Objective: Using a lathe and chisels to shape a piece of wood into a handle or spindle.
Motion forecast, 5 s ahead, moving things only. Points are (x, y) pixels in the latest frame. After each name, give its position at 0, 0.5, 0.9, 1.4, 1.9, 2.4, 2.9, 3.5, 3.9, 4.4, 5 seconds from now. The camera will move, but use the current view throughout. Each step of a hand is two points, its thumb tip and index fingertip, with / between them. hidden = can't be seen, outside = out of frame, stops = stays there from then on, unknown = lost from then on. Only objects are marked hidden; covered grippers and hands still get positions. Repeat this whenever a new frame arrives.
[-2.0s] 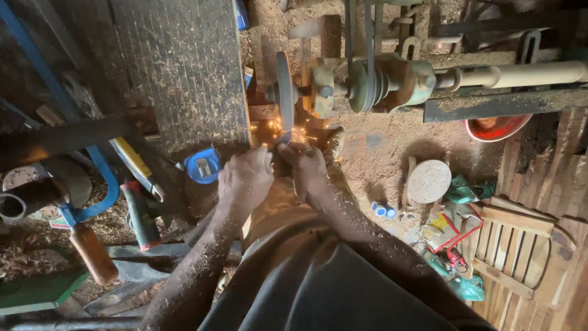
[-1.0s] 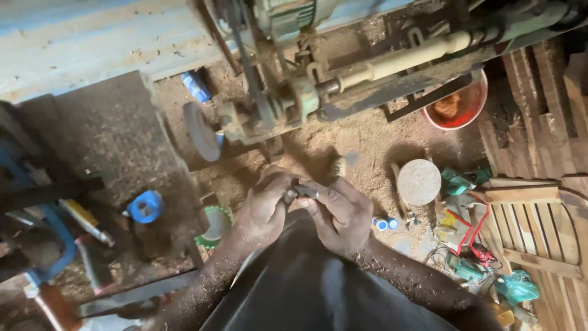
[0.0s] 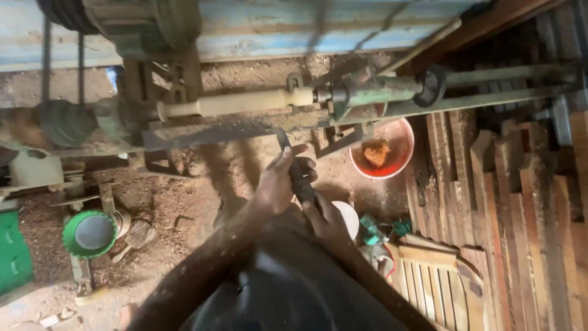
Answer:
metal turning chisel: (299, 177) (309, 163) (307, 156) (307, 155) (307, 156) (304, 157) (302, 158) (307, 156) (308, 149) stops
left hand: (284, 147)/(307, 148) (290, 129)/(303, 137) (287, 126)/(303, 139) (287, 125)/(307, 141) (287, 124)/(305, 141) (287, 123)/(306, 134) (295, 122)/(310, 134) (297, 121)/(311, 134) (282, 119)/(305, 135) (278, 122)/(300, 135) (278, 122)/(302, 138)
right hand: (305, 204)/(302, 199) (310, 169)/(306, 171) (309, 165)/(306, 171) (309, 164)/(305, 168) (308, 163)/(304, 169) (305, 162)/(300, 173) (301, 165)/(296, 172) (307, 165)/(302, 171) (309, 155)/(308, 164) (309, 155)/(306, 166) (308, 155)/(303, 160)

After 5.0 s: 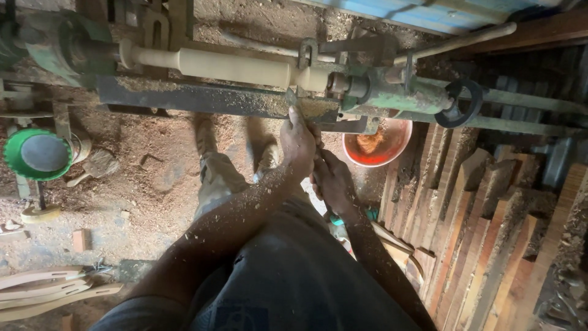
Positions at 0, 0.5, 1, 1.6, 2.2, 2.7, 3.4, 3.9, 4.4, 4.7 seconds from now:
left hand: (290, 106)/(313, 130) (294, 108)/(311, 131) (307, 112)/(320, 142) (292, 107)/(314, 129) (293, 107)/(313, 132) (303, 108)/(316, 141) (303, 109)/(317, 137) (294, 108)/(313, 131) stops
right hand: (316, 154)/(308, 157) (309, 156)/(302, 169) (301, 175)/(312, 155) (318, 154)/(311, 166) (316, 155)/(306, 163) (302, 167)/(308, 154) (310, 163)/(309, 153) (313, 158)/(308, 153) (313, 156)/(307, 152) (313, 157)/(304, 157)

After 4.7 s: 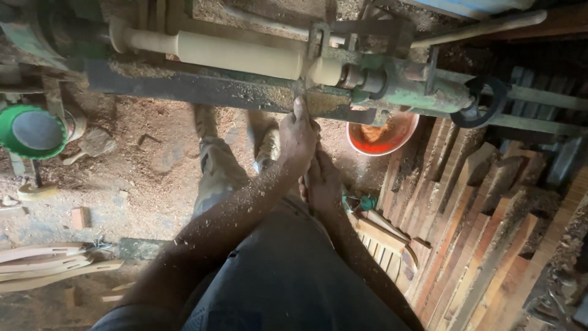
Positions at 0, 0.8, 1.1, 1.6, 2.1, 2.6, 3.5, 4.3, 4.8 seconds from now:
left hand: (297, 99)/(314, 127) (305, 104)/(321, 129) (316, 108)/(327, 132) (310, 105)/(317, 135) (296, 99)/(314, 128) (290, 98)/(308, 117) (290, 99)/(308, 122) (294, 97)/(310, 123) (301, 99)/(315, 131)

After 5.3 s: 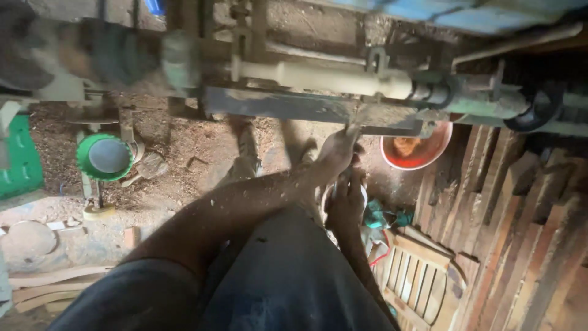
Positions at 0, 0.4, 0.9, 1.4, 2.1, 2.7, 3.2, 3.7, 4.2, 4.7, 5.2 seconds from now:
metal turning chisel: (349, 156) (342, 169) (358, 165) (379, 150) (381, 154) (375, 150) (375, 150) (373, 153) (377, 149) stops
left hand: (356, 123)/(361, 142) (312, 146)/(323, 156) (355, 132)/(367, 143) (367, 114)/(378, 129) (390, 125)/(392, 144) (372, 113)/(381, 134) (375, 116)/(384, 136) (372, 117)/(381, 138) (360, 115)/(372, 143) (378, 114)/(383, 136) (373, 112)/(380, 138)
right hand: (341, 176)/(340, 168) (336, 185)/(337, 178) (352, 187)/(351, 175) (387, 155)/(379, 138) (370, 167)/(365, 157) (365, 174)/(376, 143) (360, 173)/(383, 146) (359, 180)/(379, 145) (379, 164)/(387, 138) (375, 156)/(379, 139) (361, 168)/(383, 139)

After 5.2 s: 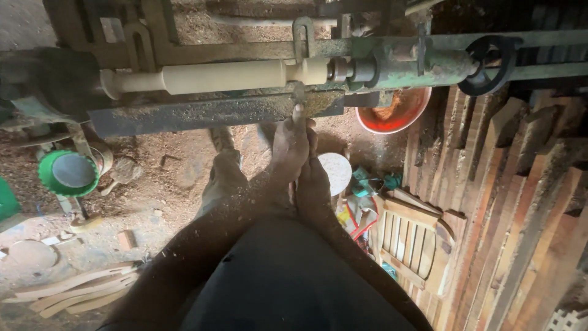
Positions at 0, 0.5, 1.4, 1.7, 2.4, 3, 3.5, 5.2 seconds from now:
left hand: (298, 107)/(314, 133) (294, 106)/(309, 120) (304, 107)/(314, 123) (299, 106)/(311, 125) (294, 101)/(314, 122) (298, 103)/(310, 130) (297, 104)/(308, 130) (284, 103)/(308, 125)
right hand: (293, 171)/(305, 139) (304, 171)/(307, 139) (308, 154)/(306, 154) (306, 163)/(306, 154) (313, 148)/(309, 131) (286, 170)/(304, 140) (290, 171)/(297, 151) (311, 149)/(294, 157)

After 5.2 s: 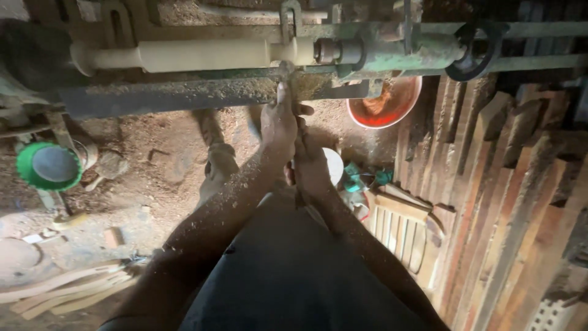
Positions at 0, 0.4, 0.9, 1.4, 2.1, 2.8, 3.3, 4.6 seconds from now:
left hand: (278, 86)/(303, 110) (297, 93)/(311, 114) (297, 91)/(311, 118) (290, 90)/(303, 122) (292, 93)/(305, 108) (294, 90)/(305, 120) (283, 84)/(304, 112) (281, 84)/(302, 114)
right hand: (306, 135)/(288, 143) (294, 139)/(285, 141) (296, 141)/(285, 143) (292, 139)/(281, 141) (294, 143)/(288, 142) (293, 147)/(297, 135) (297, 144)/(295, 132) (291, 142)/(294, 132)

